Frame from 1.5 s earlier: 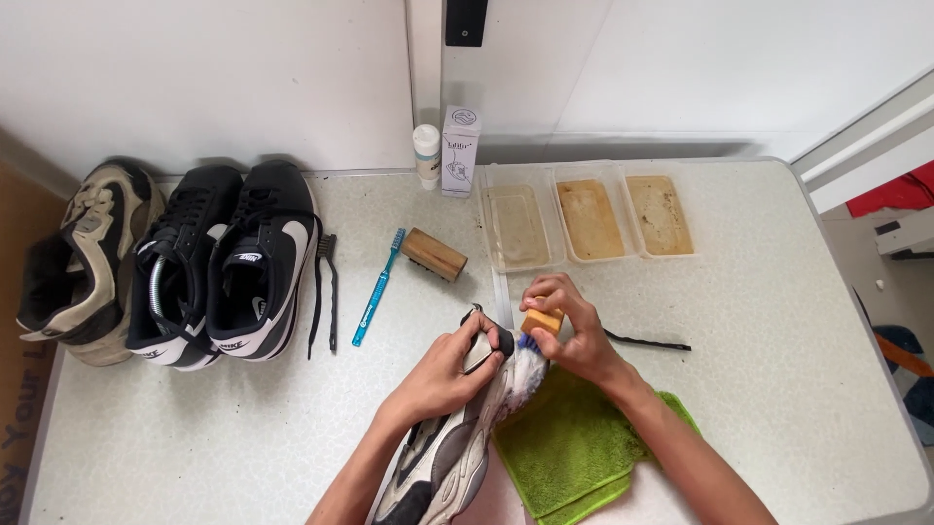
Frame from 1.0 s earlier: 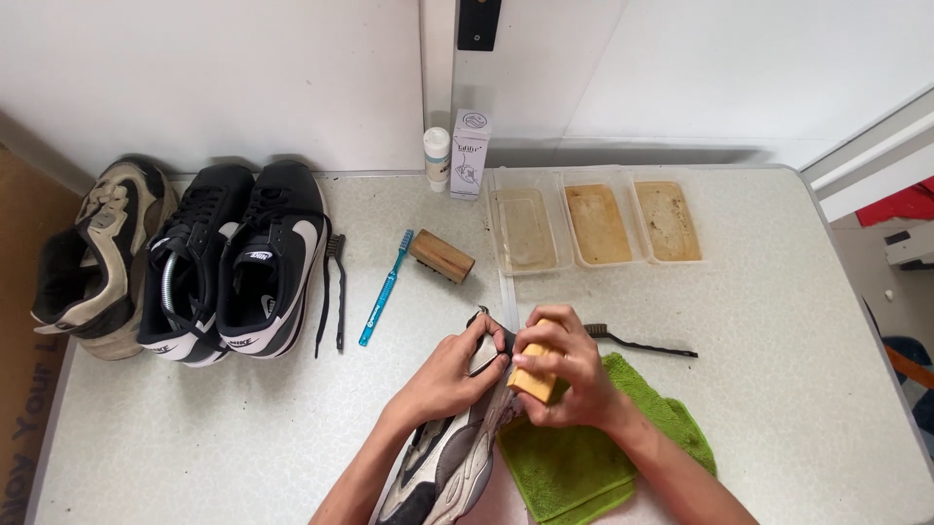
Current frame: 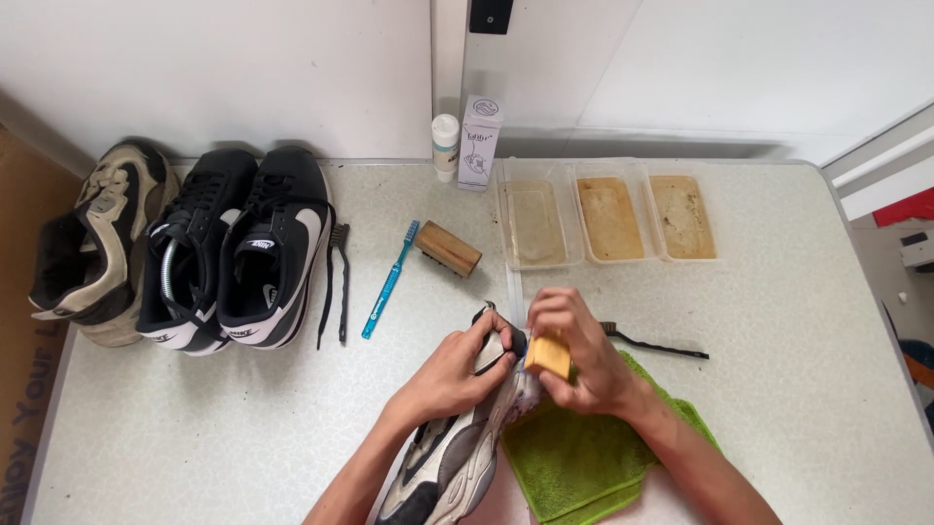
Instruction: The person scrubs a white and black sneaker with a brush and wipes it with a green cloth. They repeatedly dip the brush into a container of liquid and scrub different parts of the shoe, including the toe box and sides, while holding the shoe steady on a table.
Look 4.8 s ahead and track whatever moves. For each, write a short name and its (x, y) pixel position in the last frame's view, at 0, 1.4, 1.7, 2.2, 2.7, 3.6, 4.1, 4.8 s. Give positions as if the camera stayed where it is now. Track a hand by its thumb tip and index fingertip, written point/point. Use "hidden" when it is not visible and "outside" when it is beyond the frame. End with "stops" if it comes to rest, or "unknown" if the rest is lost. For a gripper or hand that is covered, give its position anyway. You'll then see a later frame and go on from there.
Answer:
wooden brush with blue bristles: (546, 356) (523, 411) (507, 427) (542, 359) (525, 396) (547, 369) (536, 370) (564, 339)
right hand: (537, 377)/(533, 337) (504, 449)/(508, 411) (486, 459)/(489, 420) (523, 369)/(529, 333) (499, 429)/(500, 396) (519, 383)/(520, 356) (511, 387)/(513, 353) (548, 351)/(539, 330)

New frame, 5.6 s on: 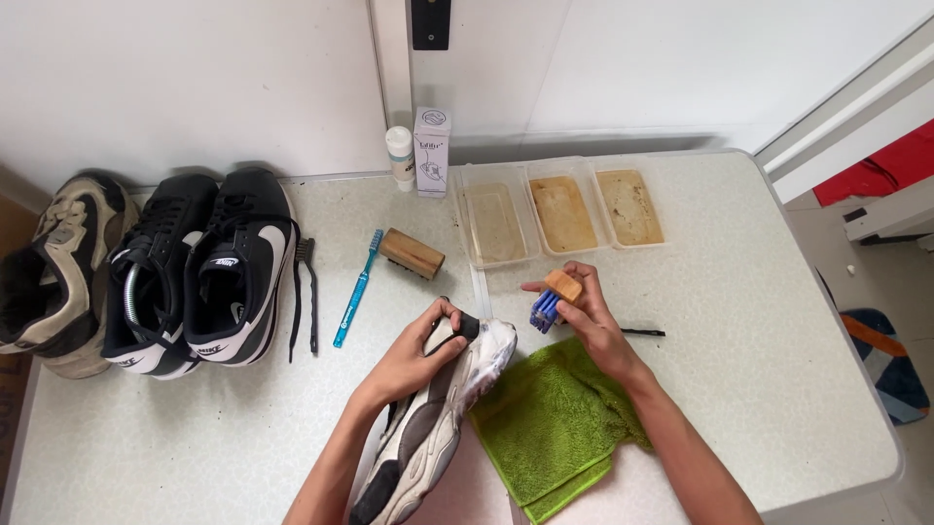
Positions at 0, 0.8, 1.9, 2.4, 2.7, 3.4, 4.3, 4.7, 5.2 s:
white and black sneaker: (430, 420) (421, 414) (437, 435) (428, 442) (432, 439) (429, 435) (430, 425) (424, 422) (433, 427)
wooden brush with blue bristles: (556, 298) (531, 309) stops
green cloth: (556, 426) (556, 426) (543, 372) (524, 378) (515, 376) (494, 468) (544, 436) (510, 384) (513, 466)
left hand: (463, 340)/(458, 325) (431, 341)/(436, 305) (466, 379)/(464, 340) (461, 369)/(458, 342) (455, 353)/(443, 331) (442, 348)/(431, 324) (436, 341)/(429, 319) (436, 342)/(425, 319) (450, 354)/(434, 336)
right hand: (562, 306)/(563, 279) (525, 283)/(518, 273) (518, 338)/(534, 317) (509, 363)/(518, 326) (486, 380)/(494, 324) (537, 416)/(535, 405) (512, 453)/(500, 400) (507, 397)/(476, 341) (544, 478)/(481, 467)

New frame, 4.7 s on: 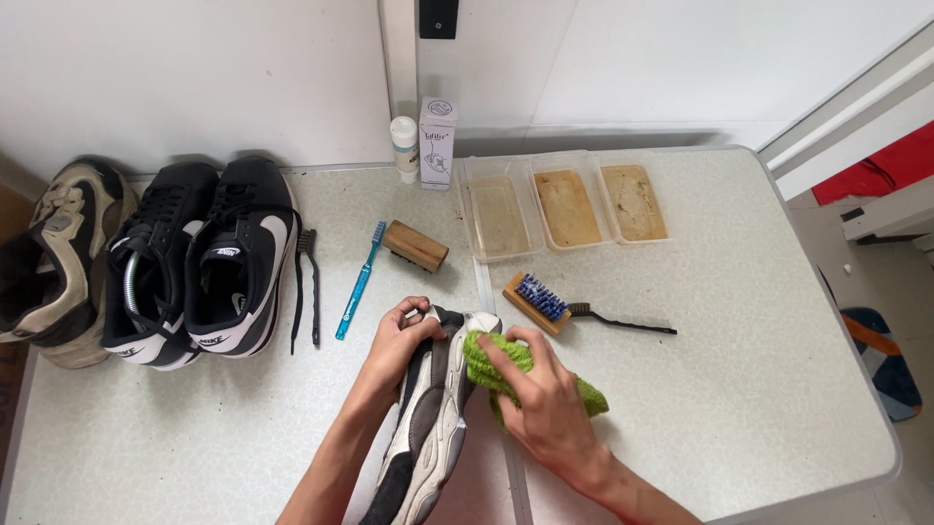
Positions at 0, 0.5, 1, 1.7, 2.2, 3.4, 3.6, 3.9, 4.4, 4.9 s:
white and black sneaker: (428, 414) (437, 419) (444, 418) (410, 381) (408, 392) (390, 394) (390, 389) (389, 381) stops
wooden brush with blue bristles: (537, 303) (537, 303) (537, 303) (581, 303) (533, 344) (510, 381) (518, 342) (526, 336) (525, 332) (511, 353)
green cloth: (518, 375) (522, 457) (578, 395) stops
left hand: (440, 334)/(429, 311) (455, 346)/(438, 327) (484, 358)/(475, 316) (489, 376)/(510, 301) (510, 352)/(504, 314) (489, 322)/(474, 289) (503, 322)/(476, 296) (495, 307)/(470, 293) stops
right hand: (511, 389)/(481, 333) (550, 469)/(487, 458) (538, 338)/(555, 278) (585, 296)/(587, 264) (520, 336)/(523, 314) (484, 403)/(480, 385) (509, 355)/(504, 336) (520, 341)/(520, 327) (510, 340)/(506, 328) (485, 363)/(474, 347)

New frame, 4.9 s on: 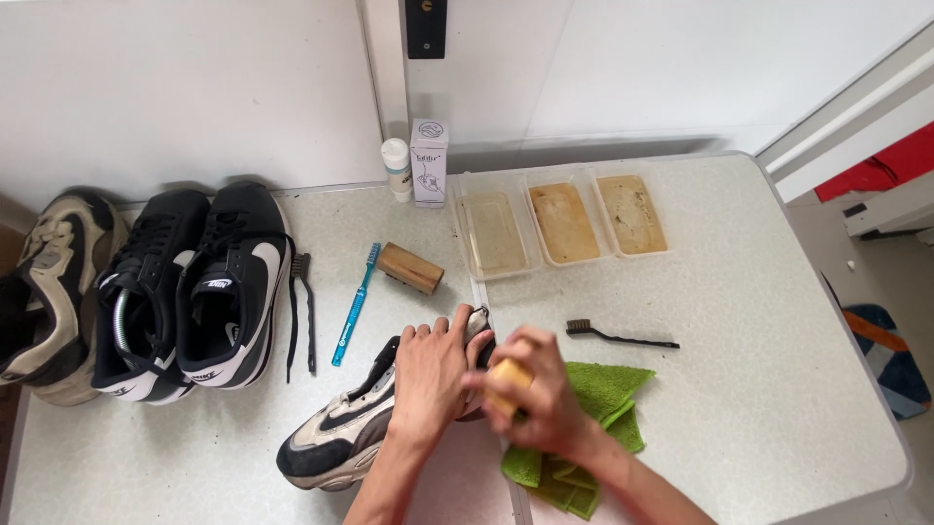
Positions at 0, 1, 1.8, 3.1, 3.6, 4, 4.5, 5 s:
wooden brush with blue bristles: (506, 386) (503, 384) (482, 424) (485, 392) (479, 405) (489, 409) (516, 367) (505, 367)
left hand: (487, 333)/(466, 320) (486, 330)/(463, 321) (490, 330)/(465, 316) (484, 328)/(468, 286) (485, 328)/(468, 284) (487, 329)/(470, 286) (476, 411)/(453, 301) (450, 359)/(434, 335)
right hand: (481, 393)/(468, 378) (478, 403)/(495, 393) (456, 452)/(477, 457) (461, 430)/(475, 414) (452, 445)/(465, 429) (462, 442)/(474, 433) (499, 376)/(515, 370) (482, 385)/(491, 367)

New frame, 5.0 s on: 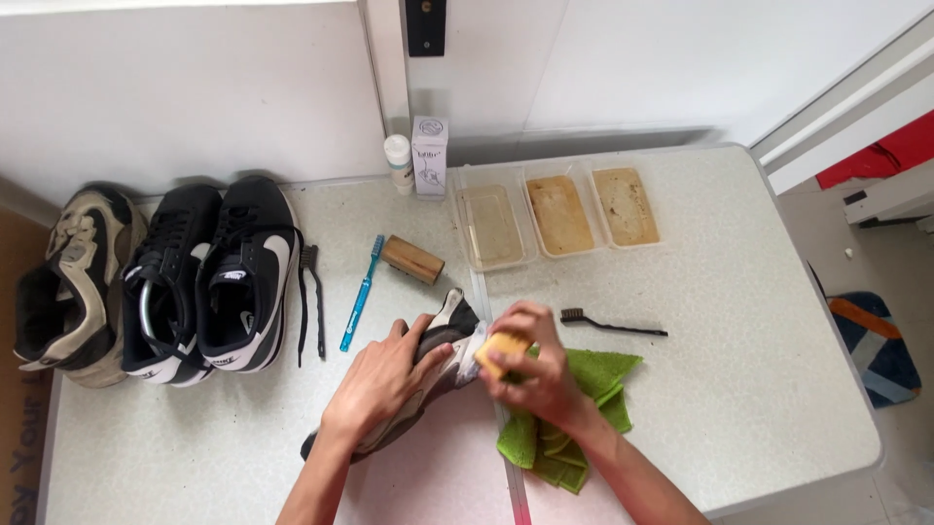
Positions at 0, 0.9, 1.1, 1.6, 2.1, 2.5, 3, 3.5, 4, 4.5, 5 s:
wooden brush with blue bristles: (501, 353) (484, 356) (470, 373) (498, 342) (473, 384) (477, 373) (494, 330) (475, 378) (483, 378) (472, 375) (478, 388)
left hand: (449, 345)/(435, 322) (451, 350)/(434, 341) stops
right hand: (479, 369)/(487, 352) (466, 371)/(470, 361) (450, 398)/(466, 400) (478, 353)/(486, 345) (455, 417)/(460, 410) (463, 411)/(464, 397) (479, 348)/(482, 333) (459, 417)/(467, 410) (470, 411)/(467, 400) (458, 406)/(465, 402) (463, 424)/(465, 414)

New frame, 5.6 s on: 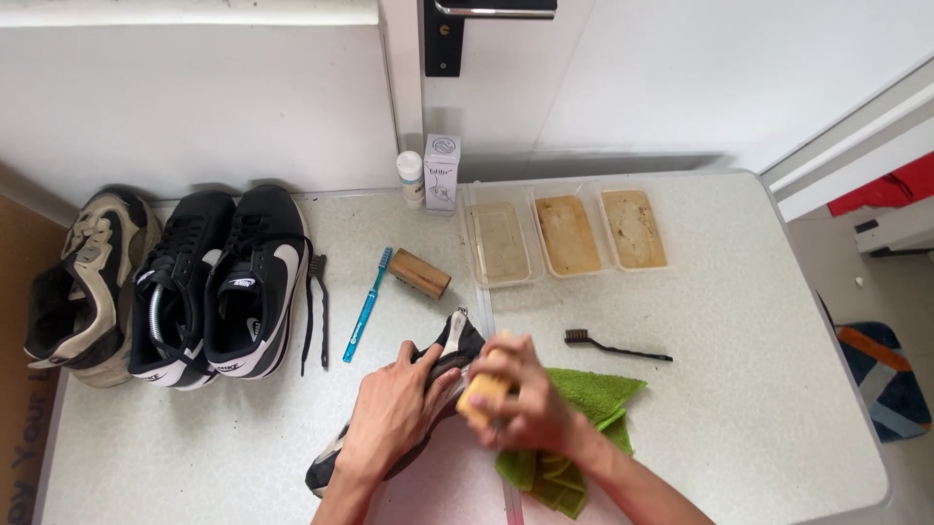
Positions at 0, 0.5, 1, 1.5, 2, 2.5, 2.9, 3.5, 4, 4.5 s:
wooden brush with blue bristles: (487, 388) (484, 416) (494, 390) (488, 406) (494, 378) (485, 386) (476, 417) (565, 313) (527, 313) (526, 322)
green cloth: (571, 433) (571, 433) (571, 433) (571, 433) (571, 433) (571, 433) (571, 433) (571, 433) (571, 433) (549, 432)
right hand: (471, 412)/(470, 401) (468, 437)/(476, 438) (474, 423)/(477, 405) (477, 442)/(473, 429) (482, 394)/(483, 378) (477, 406)/(477, 390) (461, 450)/(465, 436) (590, 317)/(579, 282) (544, 338)/(558, 304) (559, 416)/(579, 381)

